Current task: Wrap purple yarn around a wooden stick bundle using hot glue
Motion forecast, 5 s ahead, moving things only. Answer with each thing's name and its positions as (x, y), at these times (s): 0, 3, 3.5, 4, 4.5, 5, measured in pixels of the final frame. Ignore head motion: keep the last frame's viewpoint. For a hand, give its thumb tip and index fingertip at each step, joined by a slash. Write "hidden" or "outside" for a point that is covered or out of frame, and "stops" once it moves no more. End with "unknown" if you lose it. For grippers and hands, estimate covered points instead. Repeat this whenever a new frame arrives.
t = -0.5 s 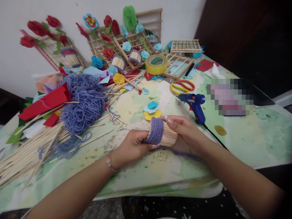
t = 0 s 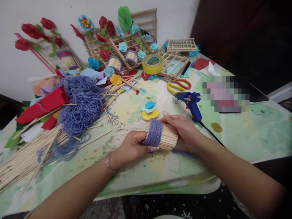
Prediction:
wooden stick bundle wrapped with purple yarn: (162, 135) (142, 118) (142, 119) (143, 118) (142, 117) (147, 120)
left hand: (157, 150)/(155, 148) (142, 116)/(146, 114) (146, 121)/(144, 117) (140, 115)/(143, 114) (140, 115)/(144, 114) (147, 125)/(149, 118)

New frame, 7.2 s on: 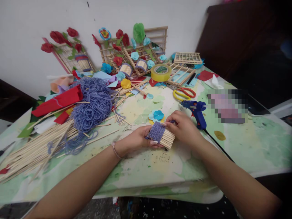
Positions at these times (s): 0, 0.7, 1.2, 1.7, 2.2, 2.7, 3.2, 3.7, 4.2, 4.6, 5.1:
wooden stick bundle wrapped with purple yarn: (162, 135) (167, 146) (166, 143) (163, 132) (157, 124) (156, 121) (159, 127) (157, 131) (157, 131) (157, 128) (163, 140)
left hand: (159, 144)/(163, 135) (157, 161)/(160, 150) (159, 159)/(161, 149) (163, 147)/(163, 131) (157, 135)/(157, 122) (158, 131)/(156, 119) (162, 140)/(160, 125) (156, 127)/(158, 127) (161, 135)/(158, 128) (155, 123)/(158, 122) (157, 138)/(161, 138)
right hand: (164, 122)/(165, 124) (168, 127)/(168, 123) (165, 128)/(165, 131) (159, 138)/(154, 132) (161, 131)/(162, 137) (171, 117)/(164, 117) (162, 132)/(158, 117) (158, 139)/(154, 122) (156, 144)/(153, 122) (161, 133)/(162, 114) (168, 124)/(163, 125)

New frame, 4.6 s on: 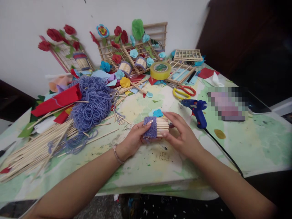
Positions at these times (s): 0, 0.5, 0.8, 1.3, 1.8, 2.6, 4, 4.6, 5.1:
wooden stick bundle wrapped with purple yarn: (156, 128) (163, 139) (162, 136) (162, 137) (161, 140) (160, 143) (164, 136) (158, 134) (157, 132)
left hand: (154, 123)/(157, 121) (156, 138)/(161, 137) (160, 133)/(162, 134) (159, 132)/(162, 134) (163, 145)/(161, 136) (157, 143)/(161, 138) (157, 140)/(157, 138) (152, 126)/(157, 128) (153, 123)/(152, 125)
right hand: (161, 132)/(162, 113) (167, 123)/(162, 124) (165, 125)/(163, 123) (172, 125)/(169, 122) (170, 123)/(169, 121) (163, 127)/(160, 125) (171, 127)/(164, 120) (166, 130)/(164, 122) (165, 135)/(163, 136)

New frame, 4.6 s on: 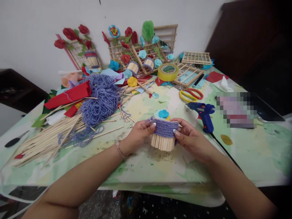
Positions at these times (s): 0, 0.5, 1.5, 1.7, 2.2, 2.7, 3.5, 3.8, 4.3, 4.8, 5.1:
wooden stick bundle wrapped with purple yarn: (164, 134) (162, 132) (158, 127) (158, 127) (172, 144) (170, 153) (174, 159) (168, 162) (166, 167) (163, 166) (163, 166)
left hand: (159, 126)/(162, 128) (159, 123)/(158, 125) (152, 114)/(156, 119) (152, 114)/(157, 120) (154, 126)/(164, 117) (169, 149)/(166, 146) (173, 155)/(172, 153) (171, 147)/(169, 155) (175, 172)/(167, 160) (177, 155)/(173, 156) (177, 153)/(162, 155)
right hand: (172, 131)/(170, 123) (171, 135)/(168, 136) (175, 126)/(173, 134) (173, 131)/(170, 134) (181, 131)/(177, 137) (170, 136)/(172, 134) (167, 135)/(168, 135) (168, 135)/(170, 134) (168, 138)/(170, 138) (167, 138)/(169, 138) (168, 131)/(170, 131)

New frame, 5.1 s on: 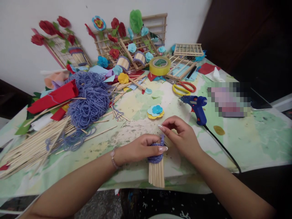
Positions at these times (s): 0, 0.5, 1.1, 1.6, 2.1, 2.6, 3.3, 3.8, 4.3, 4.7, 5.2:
wooden stick bundle wrapped with purple yarn: (156, 163) (158, 149) (165, 133) (167, 137) (168, 139) (164, 134) (158, 125) (161, 128) (161, 132) (161, 136) (160, 132)
left hand: (170, 149)/(156, 152) (164, 134)/(157, 143) (160, 130)/(162, 126) (165, 134)/(163, 135) (168, 149)/(165, 134) (167, 143)/(162, 133) (157, 133)/(155, 123) (159, 127)/(158, 124) (156, 123)/(158, 123) (162, 136)/(163, 127) (158, 127)/(162, 123)
right hand: (161, 127)/(163, 127) (173, 129)/(173, 138) (180, 118)/(175, 116) (163, 132)/(163, 127) (169, 126)/(166, 120) (171, 143)/(171, 136) (166, 156)/(165, 150) (165, 144)/(171, 138) (181, 112)/(175, 104) (167, 111)/(166, 104) (175, 109)/(174, 102)

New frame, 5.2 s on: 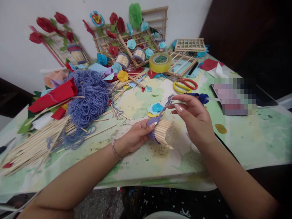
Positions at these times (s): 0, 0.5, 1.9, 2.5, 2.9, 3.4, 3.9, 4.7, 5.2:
wooden stick bundle wrapped with purple yarn: (160, 131) (158, 130) (159, 124) (157, 120) (155, 119) (159, 122) (160, 119) (161, 120) (161, 122)
blue hot glue gun: (201, 99) (201, 99) (201, 99) (201, 99) (201, 99) (198, 102) (236, 121) (193, 149) (195, 151)
left hand: (158, 125)/(162, 122) (160, 132)/(164, 120) (156, 124)/(161, 116) (154, 124)/(158, 113) (152, 127)/(155, 116) (148, 120)/(154, 117) (150, 117)/(153, 116) (151, 118)/(154, 117) (152, 118)/(155, 119)
right hand: (175, 106)/(175, 99) (182, 106)/(182, 99) (153, 137)/(171, 114) (155, 136)/(168, 118) (215, 110)/(253, 95) (189, 114)/(195, 114) (218, 127)/(220, 122) (181, 151)/(182, 153) (182, 150)/(184, 153)

